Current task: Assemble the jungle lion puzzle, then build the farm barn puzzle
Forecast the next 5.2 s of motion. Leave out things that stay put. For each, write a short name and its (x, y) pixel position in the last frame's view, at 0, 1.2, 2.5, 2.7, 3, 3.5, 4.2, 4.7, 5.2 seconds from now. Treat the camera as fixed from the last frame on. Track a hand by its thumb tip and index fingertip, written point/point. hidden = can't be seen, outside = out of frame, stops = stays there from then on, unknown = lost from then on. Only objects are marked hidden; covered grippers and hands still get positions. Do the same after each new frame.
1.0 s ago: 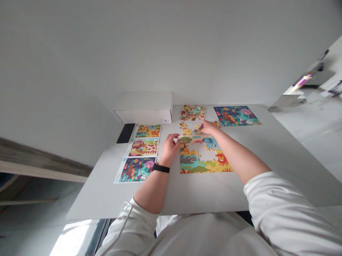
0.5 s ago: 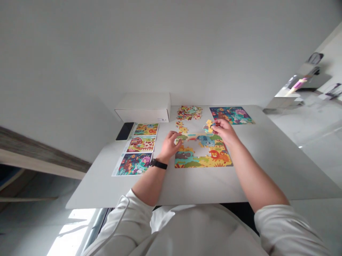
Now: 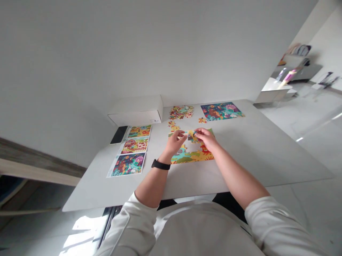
yellow and teal puzzle piece: (191, 135) (187, 137) (187, 140) (186, 144) (185, 146) (186, 149) stops
left hand: (186, 137)/(185, 134) (188, 141)/(185, 139) (185, 143)/(185, 137) (183, 145)/(184, 139) (186, 149)/(186, 144) (186, 151)/(186, 145) stops
right hand: (194, 134)/(195, 132) (189, 138)/(190, 137) (191, 142)/(189, 137) (191, 146)/(189, 141) (192, 148)/(188, 144) (192, 148)/(189, 145) stops

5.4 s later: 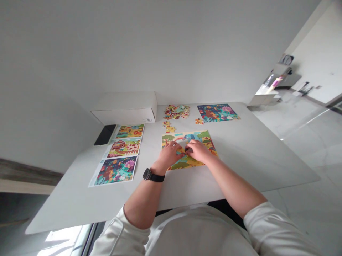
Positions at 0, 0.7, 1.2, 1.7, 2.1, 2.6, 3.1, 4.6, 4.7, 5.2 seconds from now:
orange patterned puzzle piece: (199, 122) (199, 122) (199, 122) (199, 121) (195, 126) (184, 146) (180, 138) (178, 133) (177, 134) (172, 145)
left hand: (182, 155)/(182, 150) (162, 131)/(164, 132) (146, 131)/(152, 131) (146, 130)/(152, 131) (158, 130)/(161, 131) (185, 144)/(179, 142) (178, 138)/(174, 140) (161, 132)/(160, 134) (160, 133)/(158, 134) (166, 142)/(164, 140)
right hand: (187, 152)/(185, 150) (206, 128)/(204, 126) (200, 124)/(199, 121) (200, 123)/(200, 119) (196, 122)/(197, 118) (183, 140)/(184, 137) (182, 140)/(184, 140) (183, 137)/(179, 131) (181, 137)/(177, 132) (179, 146)/(175, 144)

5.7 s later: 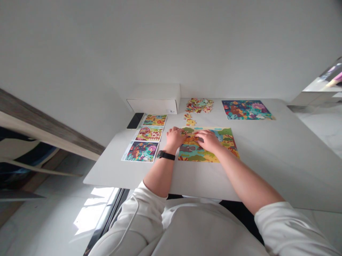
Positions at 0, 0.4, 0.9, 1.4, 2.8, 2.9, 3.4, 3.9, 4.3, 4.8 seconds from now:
yellow puzzle piece: (191, 122) (191, 122) (191, 122) (191, 122) (191, 122) (191, 122) (191, 122) (191, 122) (191, 120) (210, 122)
left hand: (186, 135)/(184, 131) (186, 136)/(183, 132) (187, 135)/(189, 131) (190, 139)/(193, 136) (193, 142)/(193, 134) (193, 142)/(193, 134) (181, 125)/(184, 124) (177, 126)/(180, 123) (178, 126)/(180, 123) (183, 124)/(184, 121)
right hand: (197, 141)/(193, 138) (197, 140)/(194, 139) (197, 141)/(194, 140) (197, 141)/(195, 140) (219, 135)/(217, 132) (219, 135)/(217, 132) (204, 126)/(200, 123) (195, 126)/(192, 123) (194, 122)/(194, 118) (211, 123)/(216, 121)

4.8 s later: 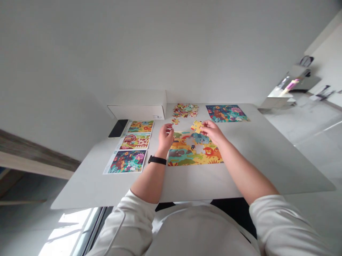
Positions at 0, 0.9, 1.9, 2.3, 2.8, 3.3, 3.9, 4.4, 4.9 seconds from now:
yellow puzzle piece: (197, 127) (198, 139) (196, 141) (196, 141) (196, 137) (201, 144) (200, 148) stops
left hand: (171, 130)/(172, 127) (189, 137)/(186, 135) (194, 143)/(189, 145) (194, 142)/(189, 144) (193, 138)/(189, 142) (191, 147)/(193, 142) (193, 155)/(197, 148) (193, 157)/(196, 151) (193, 157)/(196, 152)
right hand: (198, 128)/(202, 125) (200, 134)/(201, 133) (198, 134)/(199, 138) (197, 135)/(199, 139) (199, 136)/(200, 134) (202, 143)/(201, 140) (201, 145)/(199, 143) stops

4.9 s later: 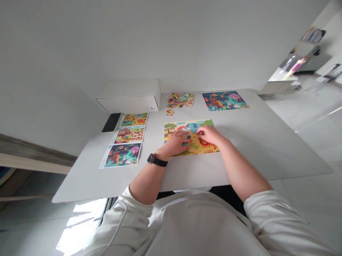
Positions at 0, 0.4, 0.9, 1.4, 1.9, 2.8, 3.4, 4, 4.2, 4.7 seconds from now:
yellow and red patterned puzzle piece: (170, 112) (170, 112) (170, 112) (170, 112) (169, 112) (192, 120) (184, 125) (187, 128) (187, 128) (185, 131)
left hand: (189, 147)/(192, 142) (191, 147)/(194, 143) (190, 143)/(193, 140) (149, 117)/(155, 119) (150, 118)/(154, 119) (178, 122)/(175, 121) (181, 124)/(178, 127) (182, 124)/(180, 128) (185, 128)/(181, 130) (183, 127)/(181, 129)
right hand: (199, 137)/(196, 135) (199, 139)/(197, 137) (198, 141)/(196, 137) (180, 119)/(179, 117) (171, 118)/(171, 113) (191, 122)/(197, 122) (188, 125)/(191, 125) (189, 125)/(190, 125) (189, 124)/(190, 124) (187, 128)/(188, 127)

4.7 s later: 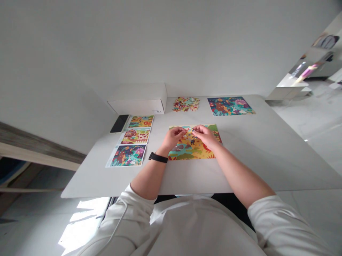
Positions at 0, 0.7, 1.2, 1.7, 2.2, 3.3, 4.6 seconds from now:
left hand: (188, 131)/(186, 133) (186, 131)/(182, 130) (185, 132)/(181, 129) (178, 132)/(180, 129) (181, 138)/(184, 135) (191, 151)/(192, 137) (171, 159)/(175, 141)
right hand: (192, 132)/(193, 131) (193, 133)/(193, 127) (194, 138)/(188, 132) (195, 139)/(191, 135) (194, 139)/(189, 136) (193, 140)/(188, 137) (201, 152)/(200, 142)

